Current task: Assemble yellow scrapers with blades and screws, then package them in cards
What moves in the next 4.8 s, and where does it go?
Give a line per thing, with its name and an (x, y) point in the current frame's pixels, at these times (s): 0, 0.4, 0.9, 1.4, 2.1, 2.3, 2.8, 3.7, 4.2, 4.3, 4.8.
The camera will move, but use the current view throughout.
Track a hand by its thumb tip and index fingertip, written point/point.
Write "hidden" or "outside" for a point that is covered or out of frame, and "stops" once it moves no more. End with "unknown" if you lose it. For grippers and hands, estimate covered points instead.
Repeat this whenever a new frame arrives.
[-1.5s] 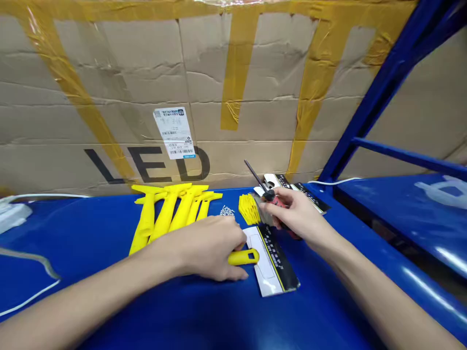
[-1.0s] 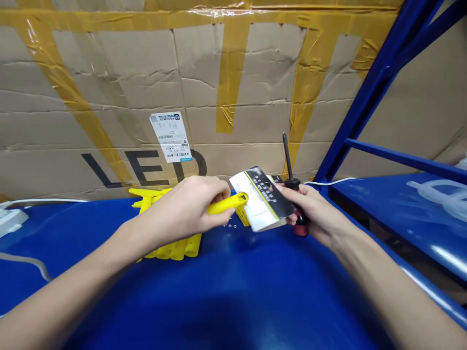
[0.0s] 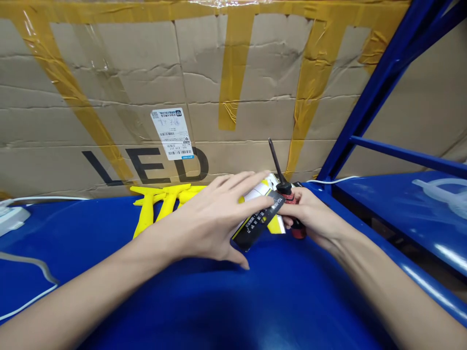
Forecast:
yellow scraper handle: (239, 201) (235, 197) (247, 193) (251, 191) (312, 148) (312, 148) (246, 190) (179, 235) (176, 237) stops
black and white packaging card: (257, 220) (240, 212) (221, 193) (203, 199) (311, 189) (312, 197) (312, 200) (311, 205) stops
red and black screwdriver: (287, 193) (284, 195) (303, 186) (309, 184) (365, 170) (365, 169) (296, 187) (299, 188) (279, 197) stops
yellow blade clamp plate: (276, 223) (271, 214) (291, 197) (298, 194) (343, 168) (342, 166) (281, 194) (216, 196) stops
metal scraper blade: (282, 225) (280, 223) hidden hidden hidden hidden (290, 196) (221, 192) (219, 188) stops
left hand: (249, 260)/(274, 204) (226, 237)/(253, 192) (222, 221)/(224, 178) (205, 221)/(205, 185) (314, 202)/(300, 181) (306, 209)/(295, 192) (248, 194)/(246, 182) (213, 206)/(212, 192) (213, 203)/(215, 189) (213, 204)/(212, 190) (214, 203)/(217, 189)
right hand: (263, 210)/(282, 213) (259, 209)/(284, 219) (281, 191)/(299, 203) (286, 190)/(300, 198) (335, 160)/(345, 167) (335, 159)/(346, 167) (273, 192)/(284, 201) (297, 189)/(299, 180) (283, 194)/(284, 190) stops

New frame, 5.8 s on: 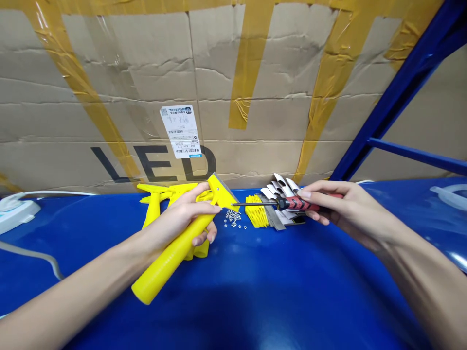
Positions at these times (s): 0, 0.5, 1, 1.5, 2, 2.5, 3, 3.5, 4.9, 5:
yellow scraper handle: (184, 242) (181, 245) (182, 246) (200, 252) (204, 264) (201, 258) (201, 260) (198, 254) stops
yellow blade clamp plate: (224, 194) (222, 196) (223, 197) (223, 197) (231, 209) (228, 204) (226, 202) (225, 204) stops
left hand: (224, 208)/(220, 190) (222, 207)/(215, 189) (223, 206)/(217, 189) (230, 204)/(214, 186) (237, 213)/(222, 197) (233, 207)/(220, 191) (232, 207)/(221, 191) (230, 207)/(214, 189) (226, 212)/(212, 194) (226, 212)/(211, 193)
right hand: (299, 192)/(297, 199) (299, 193)/(297, 198) (297, 194)/(298, 199) (291, 198)/(301, 182) (306, 183)/(307, 186) (308, 187)/(306, 180) (306, 191)/(303, 182) (305, 187)/(297, 176) (297, 190)/(289, 191) (301, 189)/(292, 182)

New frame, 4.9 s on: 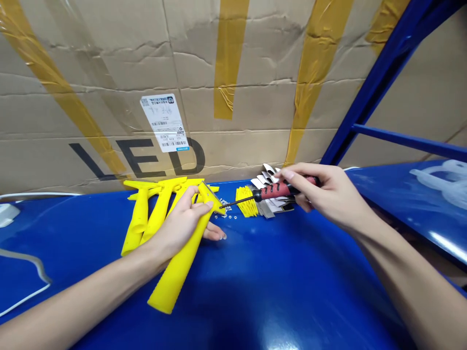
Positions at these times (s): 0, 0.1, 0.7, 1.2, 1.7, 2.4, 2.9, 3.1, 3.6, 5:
red and black screwdriver: (271, 192) (271, 188) (276, 183) (273, 178) (274, 178) (272, 180) (273, 180) (272, 180) (272, 184) (275, 181)
left hand: (214, 203)/(201, 186) (214, 203)/(199, 185) (217, 196)/(206, 180) (221, 202)/(208, 185) (220, 202)/(211, 187) (223, 202)/(217, 191) (221, 202)/(210, 187) (222, 201)/(214, 189) (220, 201)/(210, 186) (223, 201)/(216, 191)
right hand: (280, 175)/(274, 178) (284, 173)/(276, 169) (286, 175)/(290, 167) (289, 169)/(295, 162) (286, 168)/(291, 165) (286, 164)/(288, 167) (285, 167)/(290, 169) (283, 168)/(288, 170) (286, 160)/(296, 183) (300, 159)/(291, 158)

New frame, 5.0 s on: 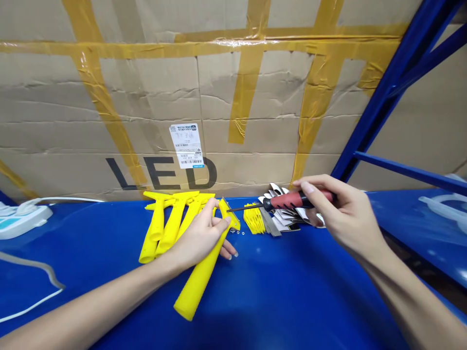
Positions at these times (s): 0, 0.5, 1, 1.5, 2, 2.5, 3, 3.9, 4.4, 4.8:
yellow scraper handle: (206, 262) (206, 267) (204, 268) (203, 267) (203, 268) (204, 268) (203, 268) (214, 220) (213, 216) (212, 213)
red and black screwdriver: (282, 201) (279, 204) (281, 202) (278, 199) (280, 201) (281, 199) (281, 204) (306, 194) (280, 201) (277, 211)
yellow blade clamp plate: (230, 215) (230, 217) (231, 217) (230, 217) (231, 217) (233, 218) (233, 219) (241, 205) (239, 206) (238, 207)
left hand: (234, 216)/(227, 206) (234, 216)/(227, 212) (234, 218)/(228, 209) (233, 217)/(227, 207) (234, 218)/(227, 210) (235, 217)/(228, 216) (236, 219)/(230, 218) (231, 220)/(234, 212) unknown
right hand: (303, 184)/(295, 182) (294, 190)/(293, 186) (292, 197)/(292, 179) (292, 195)/(291, 179) (292, 194)/(291, 178) (297, 191)/(296, 177) (289, 191)/(293, 187) (321, 184)/(326, 186) (295, 189)/(300, 193) (253, 207)/(254, 208)

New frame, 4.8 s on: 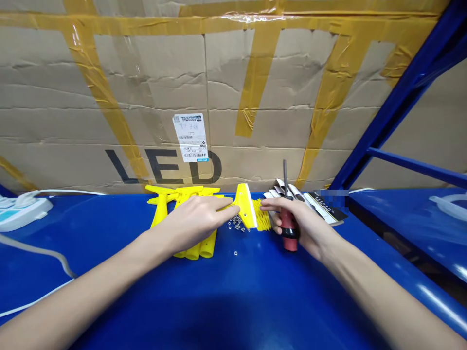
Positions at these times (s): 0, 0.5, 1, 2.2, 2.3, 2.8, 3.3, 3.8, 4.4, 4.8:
yellow scraper handle: (217, 210) (210, 215) (210, 212) (181, 219) (179, 220) (184, 227) stops
red and black screwdriver: (287, 210) (272, 204) (297, 203) (276, 212) (285, 207) (297, 203) (296, 202) (285, 203) (278, 208) (279, 205)
yellow blade clamp plate: (246, 205) (249, 206) (272, 202) (251, 216) (260, 214) (273, 206) (270, 205) (267, 214) (263, 213) (263, 213)
metal scraper blade: (252, 205) (254, 214) (276, 209) (262, 232) (271, 229) (280, 220) (289, 220) (279, 222) hidden hidden
left hand: (227, 216)/(234, 219) (221, 218)/(227, 223) (235, 212)/(238, 195) (194, 192)/(193, 180) (204, 190)/(204, 182) (272, 203)/(269, 196) (272, 201)/(271, 191) (264, 207)/(266, 206) (240, 209)/(242, 209) (219, 214)/(228, 216)
right hand: (263, 206)/(263, 206) (245, 201)/(254, 207) (268, 194)/(278, 200) (246, 210)/(260, 219) (254, 210)/(268, 217) (269, 202)/(280, 211) (289, 213)/(294, 215) (281, 210)/(280, 212) (272, 218)/(265, 213) (273, 213)/(267, 210)

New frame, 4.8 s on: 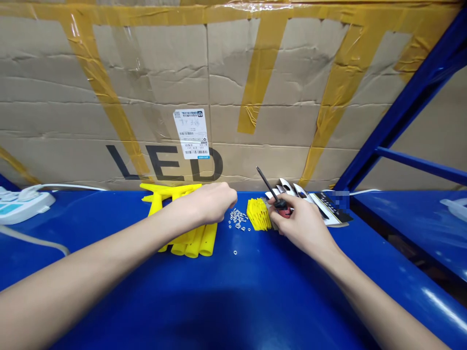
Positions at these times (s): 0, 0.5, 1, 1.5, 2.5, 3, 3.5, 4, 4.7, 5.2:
red and black screwdriver: (281, 204) (268, 224) (259, 229) (283, 223) (301, 217) (301, 213) (303, 220) (303, 216) (274, 209) (275, 204)
left hand: (219, 211)/(228, 214) (204, 196)/(212, 198) (212, 230)/(214, 215) (234, 233)/(233, 205) (247, 230)/(246, 216) (243, 220)/(242, 225) (242, 214)/(242, 222) (243, 215)/(242, 221) (241, 224)/(238, 228) (239, 228)/(242, 215)
right hand: (274, 212)/(268, 209) (265, 231)/(252, 217) (258, 236)/(245, 224) (279, 228)/(267, 214) (297, 221)/(285, 210) (297, 219)/(285, 206) (300, 223)/(286, 213) (300, 221)/(288, 209) (272, 222)/(266, 207) (270, 212)/(268, 197)

